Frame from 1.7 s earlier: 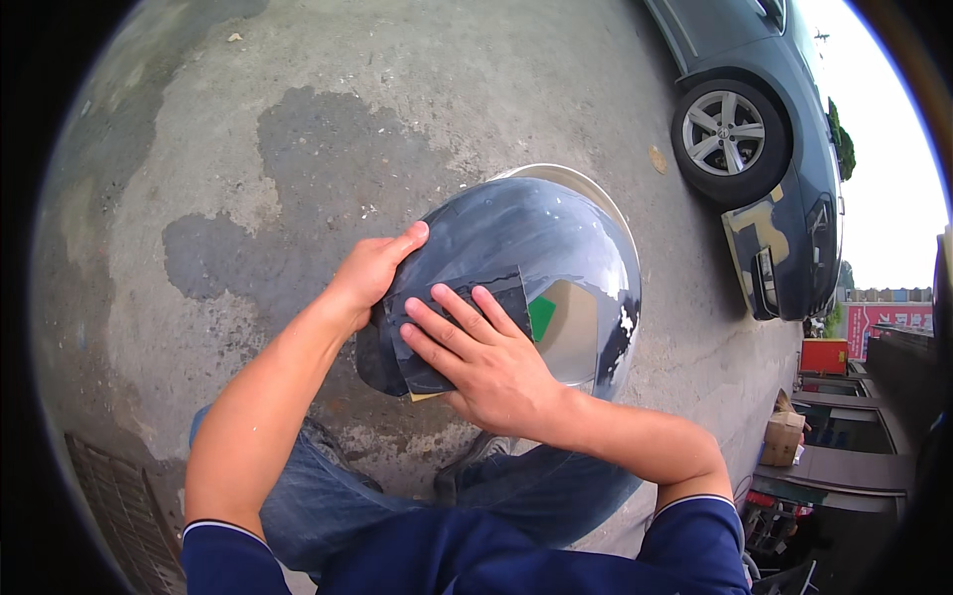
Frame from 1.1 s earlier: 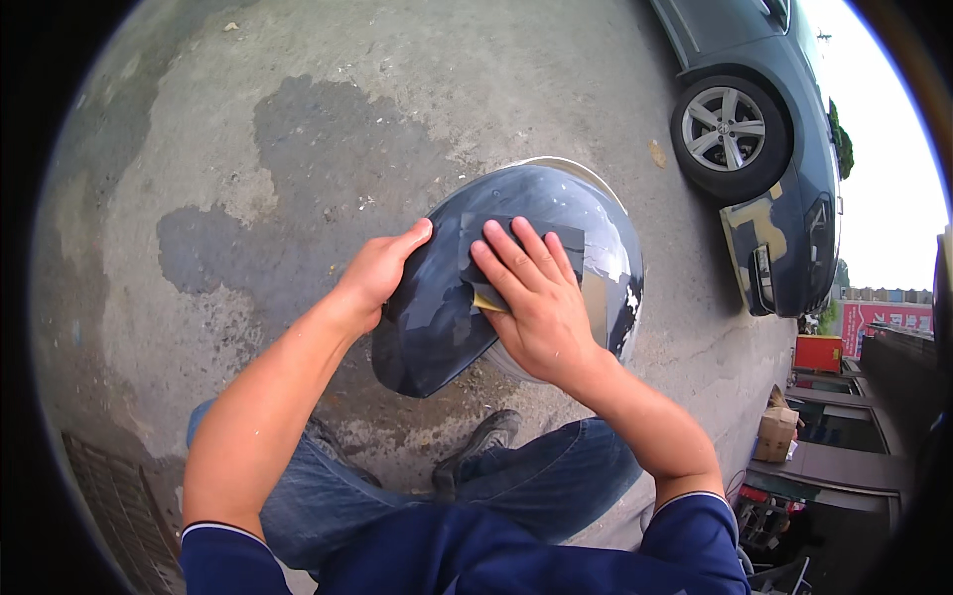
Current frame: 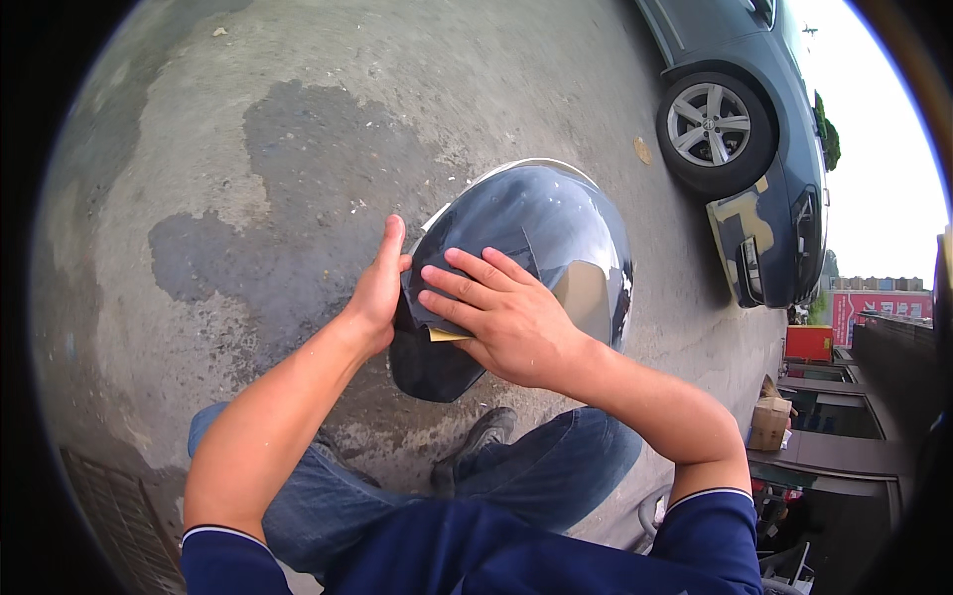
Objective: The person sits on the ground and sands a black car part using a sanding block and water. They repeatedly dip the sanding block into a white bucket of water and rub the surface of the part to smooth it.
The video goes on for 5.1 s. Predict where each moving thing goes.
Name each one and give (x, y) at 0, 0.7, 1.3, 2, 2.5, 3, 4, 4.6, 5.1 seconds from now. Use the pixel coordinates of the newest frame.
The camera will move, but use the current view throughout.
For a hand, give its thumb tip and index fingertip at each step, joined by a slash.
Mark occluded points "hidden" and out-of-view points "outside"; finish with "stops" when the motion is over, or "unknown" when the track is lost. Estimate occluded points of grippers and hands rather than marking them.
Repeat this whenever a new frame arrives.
black curved car mirror cover: (491, 238) (488, 266) (493, 263) (496, 257) (515, 230) (532, 220) (512, 237) stops
black sandpaper with yellow backing pad: (474, 290) (542, 204) (532, 201) (537, 184) (437, 254) (497, 229) (542, 234) (482, 344) (535, 300)
left hand: (386, 212)/(444, 259) (387, 230)/(445, 271) (432, 266)/(439, 282) (434, 264)/(438, 284) (431, 266)/(435, 284) (414, 274)/(424, 284) (404, 268)/(419, 274) stops
right hand: (458, 344)/(428, 296) (489, 237)/(493, 194) (490, 224)/(491, 190) (502, 196)/(503, 171) (421, 281)/(415, 249) (468, 257)/(468, 216) (493, 256)/(509, 210) (458, 387)/(447, 334) (505, 344)/(510, 288)

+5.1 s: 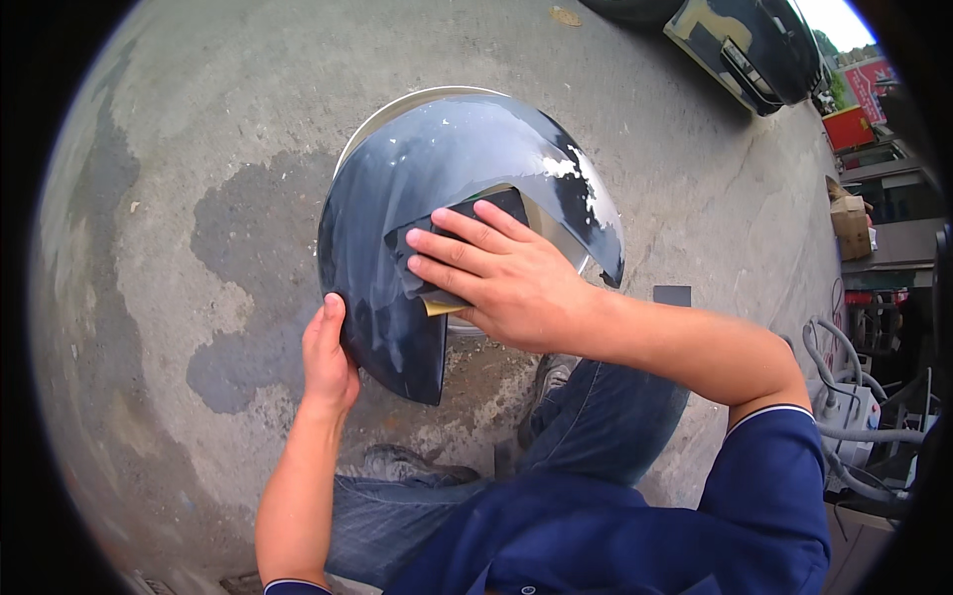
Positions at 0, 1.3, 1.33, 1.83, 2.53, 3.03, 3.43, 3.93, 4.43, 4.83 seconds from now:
black curved car mirror cover: (424, 193) (411, 213) (401, 203) (403, 206) (387, 206) (398, 211) stops
black sandpaper with yellow backing pad: (459, 250) (448, 292) (440, 253) (435, 282) (436, 242) (446, 299) (438, 313) (442, 296) (468, 265) (480, 223)
left hand: (329, 291)/(360, 282) (332, 281)/(365, 278) (331, 281)/(365, 280) (336, 278)/(368, 278) (322, 249)/(355, 260) (328, 241)/(358, 261) stops
right hand: (456, 311)/(420, 256) (467, 328)/(411, 297) (456, 303)/(404, 261) (423, 342)/(390, 293) (465, 305)/(396, 282) (490, 361)/(420, 354) (473, 383)/(423, 372) (482, 354)/(426, 347) (502, 332)/(438, 318) (500, 284)/(442, 263)

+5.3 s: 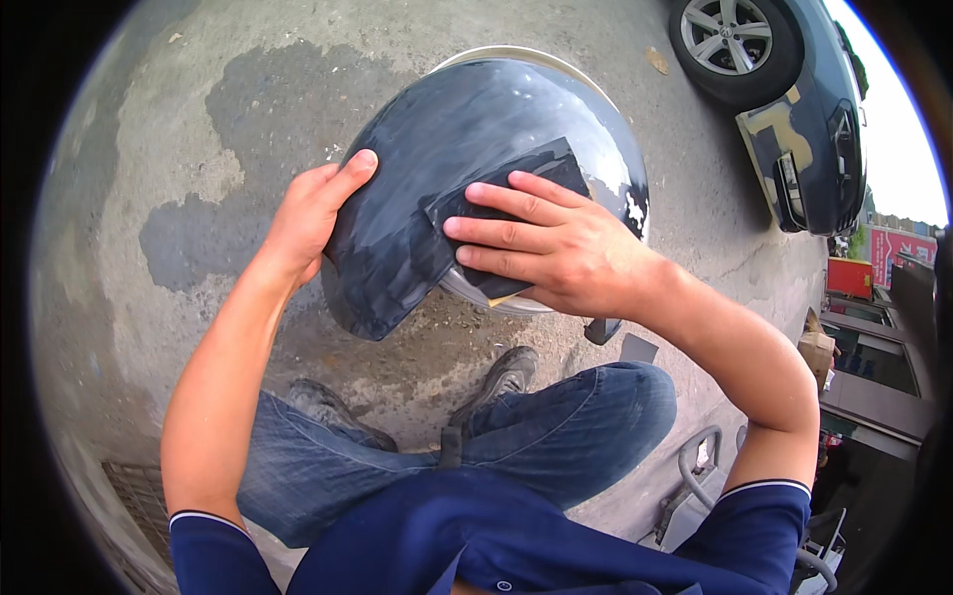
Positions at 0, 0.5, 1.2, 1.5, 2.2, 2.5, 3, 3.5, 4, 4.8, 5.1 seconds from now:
black curved car mirror cover: (469, 149) (460, 152) (465, 146) (463, 149) (486, 127) (474, 139) (468, 141) (468, 140) (462, 142) (461, 137) (476, 119)
black sandpaper with yellow backing pad: (509, 217) (570, 186) (539, 185) (543, 103) (429, 195) (411, 292) (595, 223) (498, 236) (518, 248) (620, 168) (684, 181)
left hand: (371, 152)/(389, 177) (372, 147)/(386, 179) (368, 151)/(382, 182) (364, 157)/(383, 183) (338, 148)/(372, 162) (348, 147)/(384, 164) (371, 139)/(390, 159) (381, 136)/(391, 141) (381, 148)/(391, 144) (374, 139)/(393, 155) (361, 131)/(373, 138)
right hand: (520, 288)/(465, 254) (550, 247)/(519, 200) (501, 247)/(483, 185) (507, 130)/(519, 79) (371, 262)/(372, 176) (385, 372)/(353, 303) (620, 234)/(596, 195) (487, 197)/(481, 171) (511, 236)/(496, 229) (657, 161)/(636, 144) (714, 176)/(700, 162)

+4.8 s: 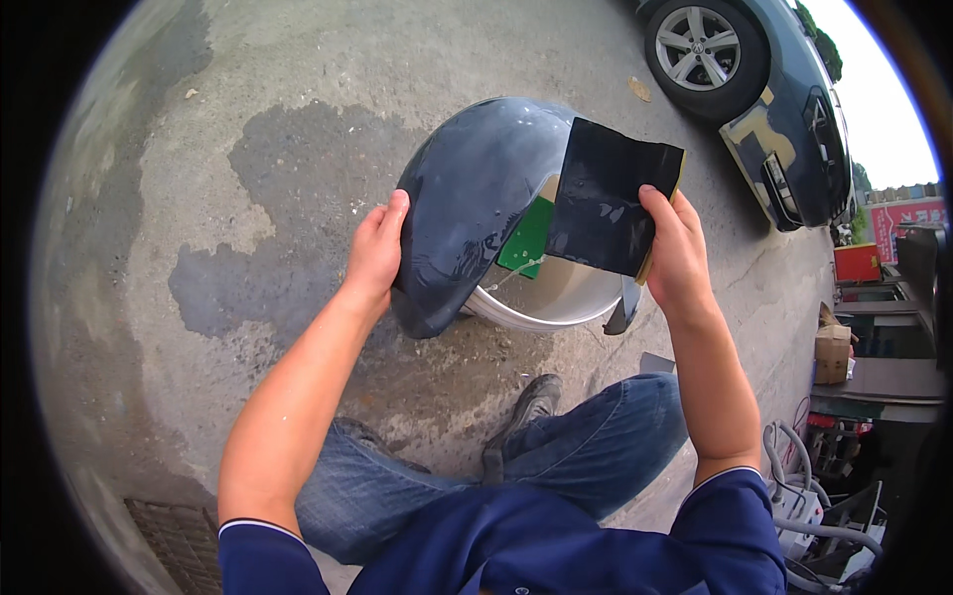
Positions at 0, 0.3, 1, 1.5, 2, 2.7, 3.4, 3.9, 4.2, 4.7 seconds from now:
black curved car mirror cover: (479, 186) (491, 170) (529, 183) (526, 236) (527, 239) (511, 288) (527, 271) stops
black sandpaper with yellow backing pad: (614, 198) (671, 200) (678, 221) (642, 229) (653, 219) (566, 227) (579, 198) (528, 237) (534, 230) (523, 262)
left hand: (407, 192)/(422, 205) (396, 185)/(406, 191) (408, 204)/(437, 203) (449, 330)/(463, 326) (467, 277)/(437, 249) (490, 322)/(472, 292) (483, 322)/(461, 312) (480, 326)/(461, 318) (479, 321)/(459, 314) (474, 328)/(458, 312)
right hand: (642, 187)/(624, 175) (695, 191)/(681, 181) (698, 201)/(675, 199) (665, 200)/(644, 207) (680, 193)/(660, 198) (516, 270)/(537, 196) (543, 216)/(548, 174) (485, 274)/(481, 222) (486, 274)/(486, 212) (478, 310)/(475, 250)

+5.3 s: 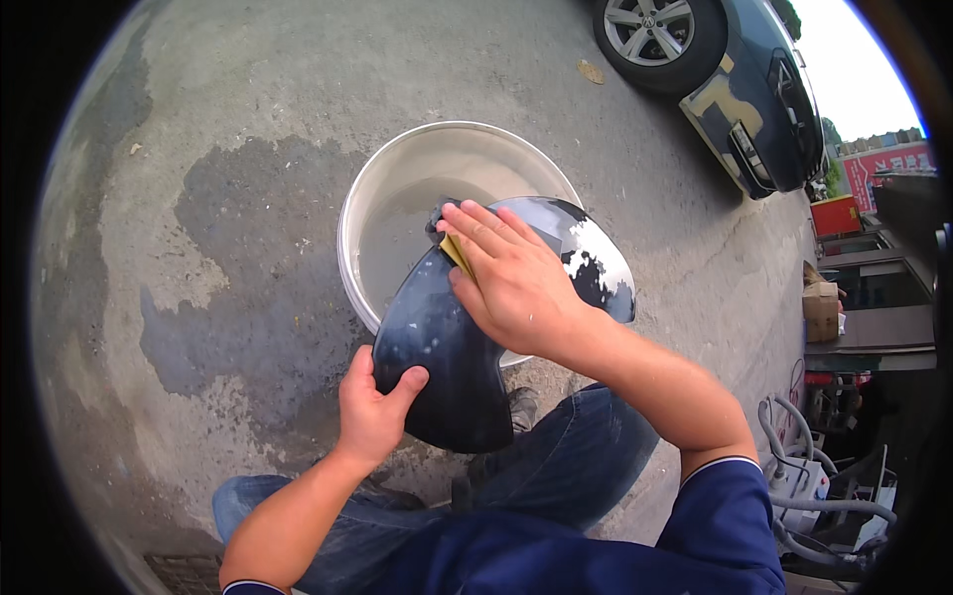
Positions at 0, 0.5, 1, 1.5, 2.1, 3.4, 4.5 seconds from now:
black curved car mirror cover: (462, 309) (474, 279) (458, 298) (464, 268) (437, 258) (433, 260) (424, 257)
black sandpaper with yellow backing pad: (474, 241) (444, 333) (502, 271) (457, 324) (471, 325) (589, 256) (559, 254)
left hand: (425, 363)/(406, 358) (422, 361)/(406, 351) (418, 358)/(404, 339) (387, 343)/(384, 323) (367, 320)/(370, 305) stops
right hand: (453, 281)/(445, 227) (433, 382)/(406, 333) (453, 322)/(445, 263) (430, 394)/(405, 333) (448, 394)/(421, 333) (564, 283)/(569, 236) (543, 301)/(527, 253)

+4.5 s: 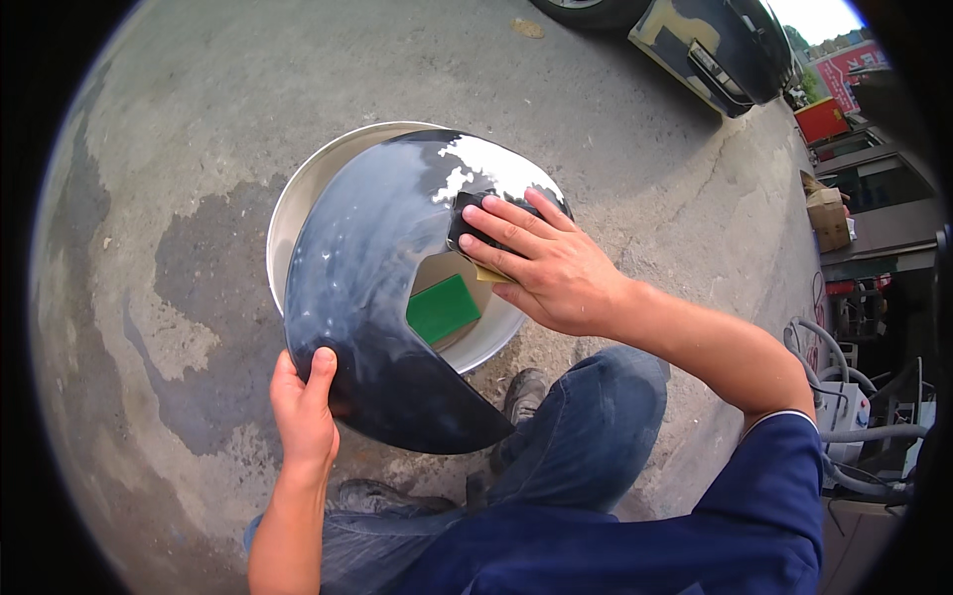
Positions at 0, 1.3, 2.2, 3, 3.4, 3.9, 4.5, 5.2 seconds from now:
black curved car mirror cover: (365, 275) (362, 273) (360, 267) (360, 271) (370, 265) (339, 254) (150, 297) (218, 285)
black sandpaper with yellow backing pad: (499, 235) (395, 196) (349, 261) (365, 272) (352, 229) (626, 145) (416, 257) (271, 211)
left hand: (322, 348)/(324, 330) (329, 343)/(331, 335) (327, 347)/(326, 340) (326, 343)/(327, 337) (323, 348)/(324, 340) (290, 333)/(292, 319) (138, 357)/(155, 336) (184, 330)/(209, 306)
right hand: (496, 290)/(462, 244) (375, 244)/(369, 188) (322, 294)/(314, 236) (336, 342)/(312, 285) (318, 280)/(311, 224) (635, 126)/(622, 132) (418, 234)/(406, 228) (262, 158)/(254, 166)

